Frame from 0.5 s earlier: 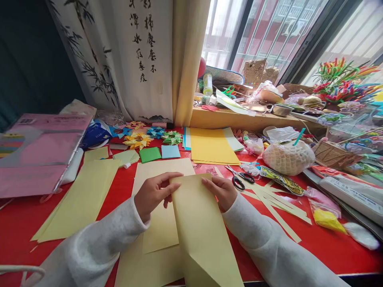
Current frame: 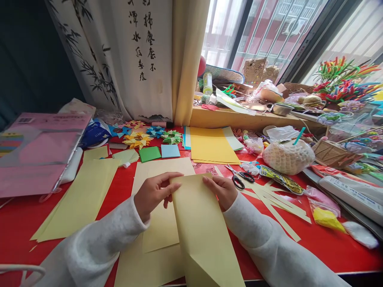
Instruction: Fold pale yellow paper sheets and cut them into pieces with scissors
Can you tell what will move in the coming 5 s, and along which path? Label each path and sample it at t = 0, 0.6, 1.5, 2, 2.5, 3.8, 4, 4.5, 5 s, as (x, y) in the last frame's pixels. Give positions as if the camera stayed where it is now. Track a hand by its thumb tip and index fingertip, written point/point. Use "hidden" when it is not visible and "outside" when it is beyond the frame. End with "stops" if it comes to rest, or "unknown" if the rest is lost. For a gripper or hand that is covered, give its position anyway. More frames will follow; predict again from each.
folded pale yellow paper sheet: (203, 230) (204, 230) (206, 230) (205, 228) (203, 230) (194, 226) (191, 226) (193, 226) (189, 222)
left hand: (181, 184)/(182, 176) (181, 185)/(182, 176) (179, 184)/(177, 178) (178, 181)/(176, 181) (175, 179)/(174, 183) (170, 174)/(168, 179) (169, 173)/(167, 178) (167, 171)/(164, 177) (165, 169)/(160, 175)
right hand: (204, 178)/(198, 182) (204, 177)/(202, 187) (206, 178)/(201, 181) (204, 178)/(201, 183) (206, 176)/(200, 184) (204, 155)/(203, 154) (177, 177)/(169, 162) (163, 168)/(166, 169) (161, 161)/(163, 163)

